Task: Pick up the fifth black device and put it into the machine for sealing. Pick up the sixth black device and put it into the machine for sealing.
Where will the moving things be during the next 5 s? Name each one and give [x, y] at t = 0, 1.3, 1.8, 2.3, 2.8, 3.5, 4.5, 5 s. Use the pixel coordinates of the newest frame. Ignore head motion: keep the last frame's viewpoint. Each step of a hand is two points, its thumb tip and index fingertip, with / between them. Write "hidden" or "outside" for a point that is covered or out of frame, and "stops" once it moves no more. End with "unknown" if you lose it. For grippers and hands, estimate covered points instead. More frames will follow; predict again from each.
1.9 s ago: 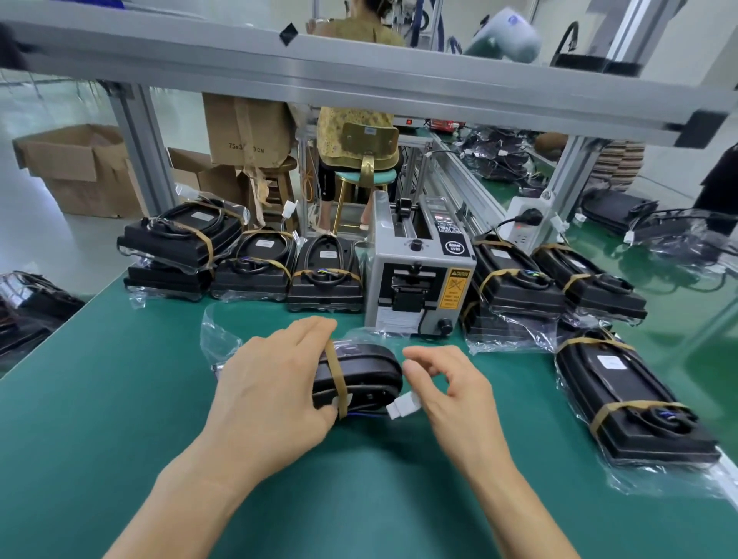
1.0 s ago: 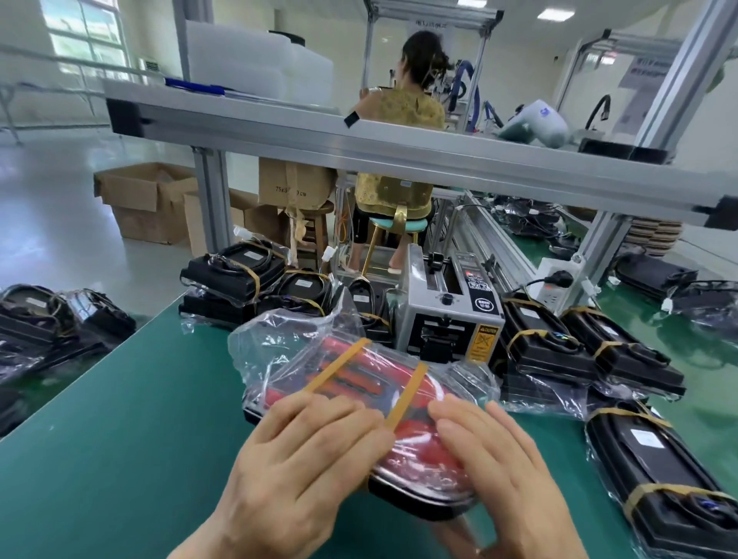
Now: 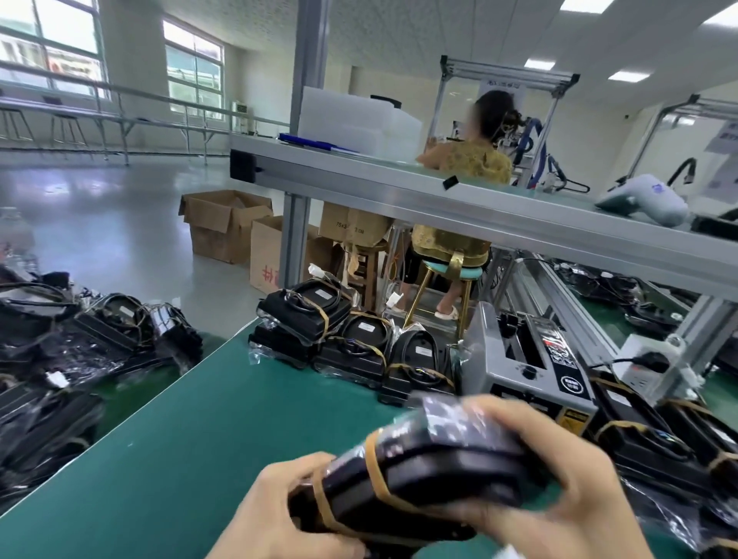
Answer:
black device with red face in plastic bag: [409, 478] [362, 324] [366, 331] stops
black device with red face in plastic bag: [724, 544] [724, 544] [724, 544] [724, 544] [724, 544] outside outside [468, 515]
left hand: [363, 540]/[358, 500] [371, 451]/[356, 411] [375, 468]/[368, 428] [370, 484]/[368, 457] [372, 541]/[389, 493] outside/[481, 527] outside/[533, 508] [458, 544]/[454, 436]
right hand: [422, 495]/[412, 416] [375, 310]/[381, 323] [385, 316]/[399, 337] [399, 432]/[420, 390] outside outside outside/[680, 521] [566, 513]/[547, 478]

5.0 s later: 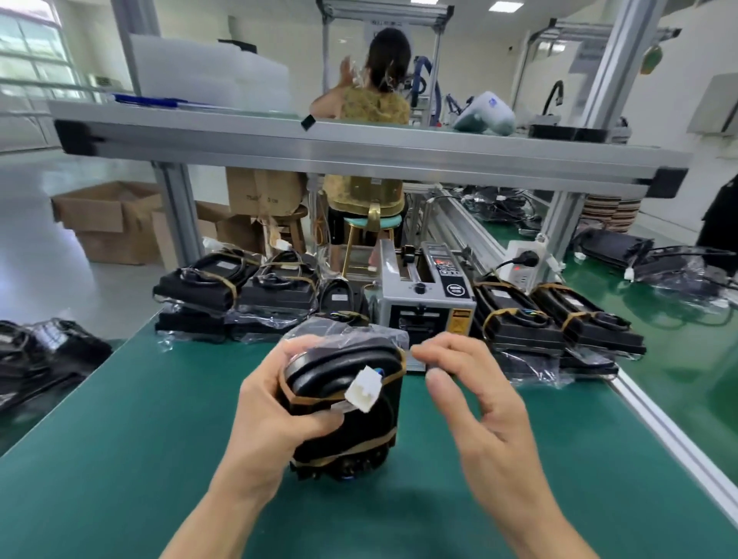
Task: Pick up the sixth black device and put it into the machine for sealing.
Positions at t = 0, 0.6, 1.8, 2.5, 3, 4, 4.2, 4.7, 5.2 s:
black device with red face in plastic bag: [343, 403] [343, 414] [353, 427] [352, 429] [321, 414] [313, 402] [310, 403] [321, 406] [329, 417]
small piece of black tape: hidden hidden hidden hidden hidden hidden [421, 321] [336, 355] [344, 377]
left hand: [351, 433]/[338, 351] [343, 455]/[341, 361] [365, 449]/[355, 392] [361, 449]/[349, 399] [345, 438]/[327, 377] [337, 419]/[312, 368] [333, 420]/[310, 364] [334, 419]/[312, 365] [341, 417]/[321, 374]
right hand: [423, 379]/[405, 356] [347, 450]/[340, 364] [354, 447]/[350, 378] [347, 447]/[349, 379] [367, 437]/[350, 347] [423, 322]/[425, 327] [419, 326]/[431, 331] [330, 369]/[330, 359] [349, 381]/[341, 388]

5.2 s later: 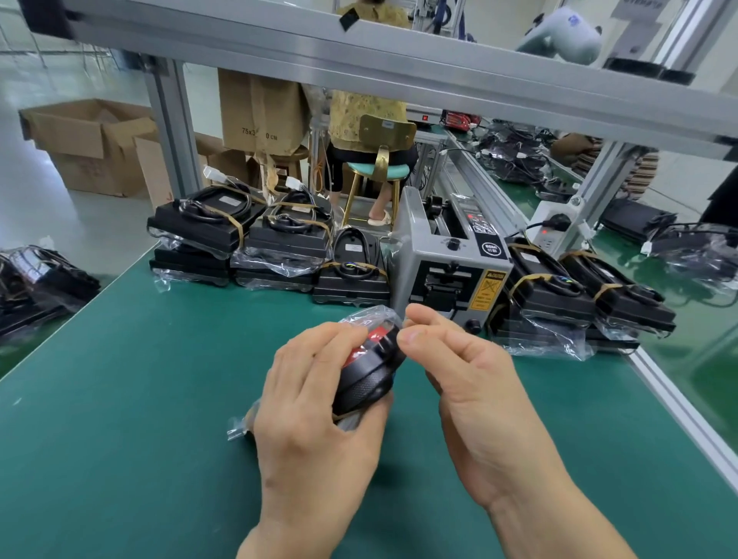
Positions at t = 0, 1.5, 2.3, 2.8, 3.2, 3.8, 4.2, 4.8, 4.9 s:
black device with red face in plastic bag: [352, 375] [355, 375] [352, 377] [354, 384] [380, 380] [367, 377] [364, 377] [354, 370] [351, 369]
left hand: [378, 380]/[358, 331] [381, 378]/[361, 329] [382, 394]/[357, 335] [324, 375]/[292, 305] [345, 435]/[334, 340] [339, 412]/[328, 342] [345, 416]/[335, 349] [329, 409]/[316, 351] [328, 407]/[312, 349]
right hand: [395, 342]/[389, 350] [393, 338]/[412, 317] [402, 355]/[413, 336] [367, 429]/[394, 308] [386, 404]/[386, 331] [376, 396]/[368, 335] [378, 392]/[362, 329] [460, 286]/[454, 292] [456, 281]/[453, 288]

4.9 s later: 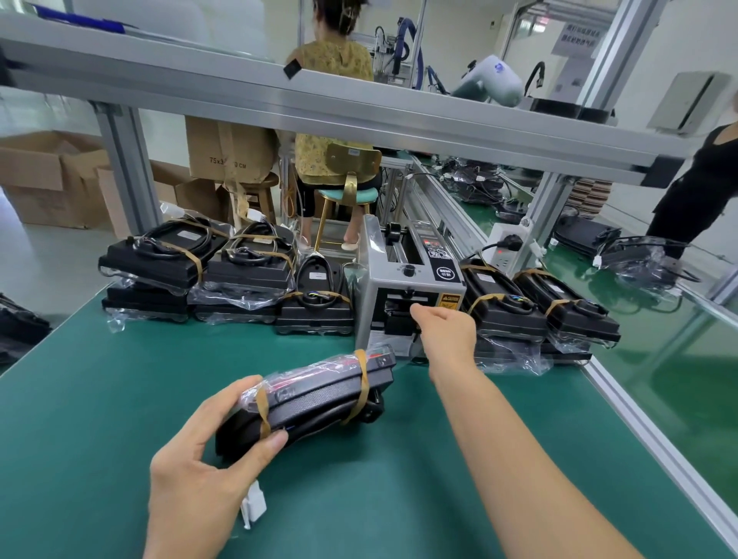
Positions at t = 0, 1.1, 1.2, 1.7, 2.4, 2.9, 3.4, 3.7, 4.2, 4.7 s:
black device with red face in plastic bag: [307, 403] [305, 416] [302, 427] [300, 443] [297, 442] [298, 420] [287, 421] [298, 421] [286, 423] [274, 441]
small piece of black tape: [406, 308] [310, 414] [303, 417] [298, 427] [295, 423] hidden hidden hidden hidden hidden
left hand: [285, 445]/[264, 387] [302, 454]/[275, 400] [309, 462]/[281, 407] [313, 476]/[281, 424] [306, 477]/[279, 423] [274, 475]/[254, 412] [245, 482]/[237, 402] [273, 459]/[280, 370] [371, 422]/[387, 358] [361, 433]/[361, 383]
right hand: [414, 306]/[410, 313] [314, 406]/[311, 425] [307, 409]/[304, 426] [301, 420]/[295, 426] [297, 418]/[295, 417] [397, 392]/[388, 373] [371, 376]/[364, 364] [359, 370]/[358, 380] [359, 371]/[353, 358] [401, 341]/[399, 341]

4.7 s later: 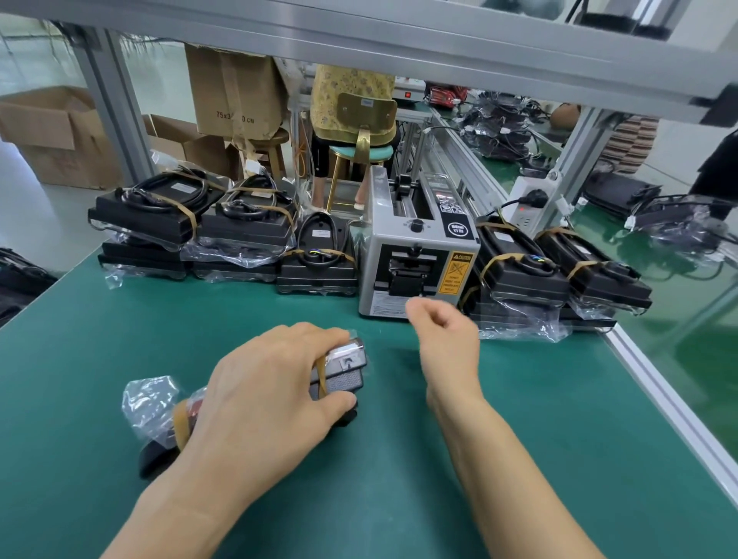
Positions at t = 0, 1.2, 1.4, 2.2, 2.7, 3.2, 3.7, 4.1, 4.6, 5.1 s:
small piece of black tape: hidden [415, 285] [391, 310] [352, 362] stops
left hand: [353, 398]/[357, 345] [351, 395]/[351, 347] [353, 392]/[354, 342] [357, 400]/[350, 357] [348, 373]/[351, 354] [349, 346]/[350, 346] [329, 341]/[353, 340] [328, 338]/[348, 334] [320, 339]/[349, 334] [320, 341]/[346, 335]
right hand: [406, 302]/[404, 302] [419, 286]/[425, 298] [393, 313]/[401, 334] [356, 364]/[346, 375] [352, 363]/[348, 381] [354, 363]/[348, 379] [362, 367]/[352, 382] [357, 361]/[349, 377] [358, 363]/[356, 384] [357, 362]/[348, 381]

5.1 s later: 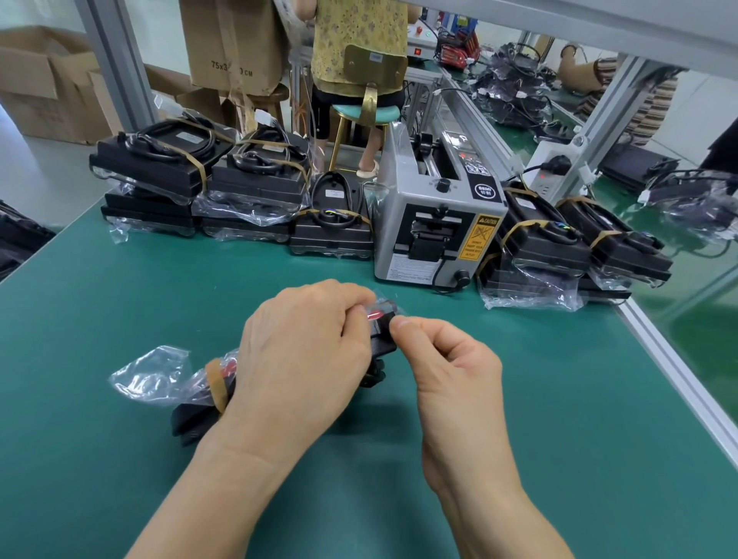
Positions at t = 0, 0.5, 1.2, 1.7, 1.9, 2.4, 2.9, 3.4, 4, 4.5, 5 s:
black device with red face in plastic bag: [285, 369] [285, 369] [285, 369] [286, 371] [285, 374] [285, 371] [284, 371] [285, 371] [294, 366] [332, 338] [346, 304]
left hand: [353, 298]/[378, 294] [354, 299]/[376, 290] [376, 295]/[378, 303] [379, 301]/[382, 306] [372, 297]/[386, 299] [360, 297]/[382, 292] [383, 311]/[384, 309] [370, 301]/[386, 294] [376, 328]/[390, 296] [377, 360]/[386, 248] [336, 360]/[320, 227]
right hand: [390, 321]/[380, 340] [392, 319]/[379, 334] [389, 324]/[377, 342] [394, 324]/[393, 344] [391, 327]/[385, 345] [388, 324]/[379, 339] [389, 331]/[386, 342] [381, 314]/[392, 311] [362, 325]/[382, 303] [422, 296]/[388, 271] [376, 328]/[370, 220]

